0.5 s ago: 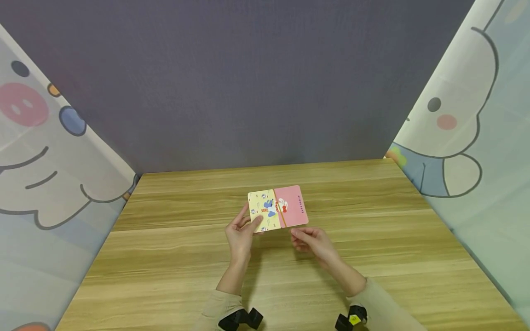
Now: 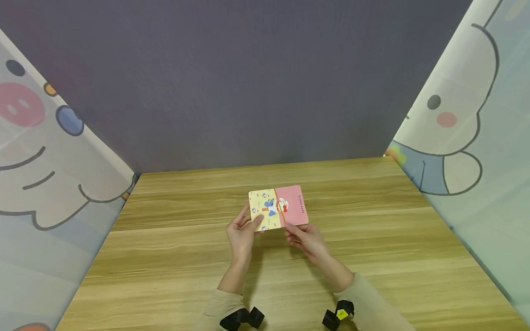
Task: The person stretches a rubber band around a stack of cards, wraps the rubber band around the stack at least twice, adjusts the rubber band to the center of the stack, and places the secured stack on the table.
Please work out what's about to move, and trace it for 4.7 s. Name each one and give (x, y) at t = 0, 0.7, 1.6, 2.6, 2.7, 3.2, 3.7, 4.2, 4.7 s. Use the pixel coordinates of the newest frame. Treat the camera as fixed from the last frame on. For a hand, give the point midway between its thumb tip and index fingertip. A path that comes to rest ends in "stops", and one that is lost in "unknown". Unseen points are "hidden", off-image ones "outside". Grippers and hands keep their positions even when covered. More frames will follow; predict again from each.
left hand: (254, 212) (256, 212) (251, 216) (255, 210) (256, 209) (258, 201) stops
right hand: (284, 232) (276, 234) (305, 222) (303, 208) (303, 207) (299, 198) stops

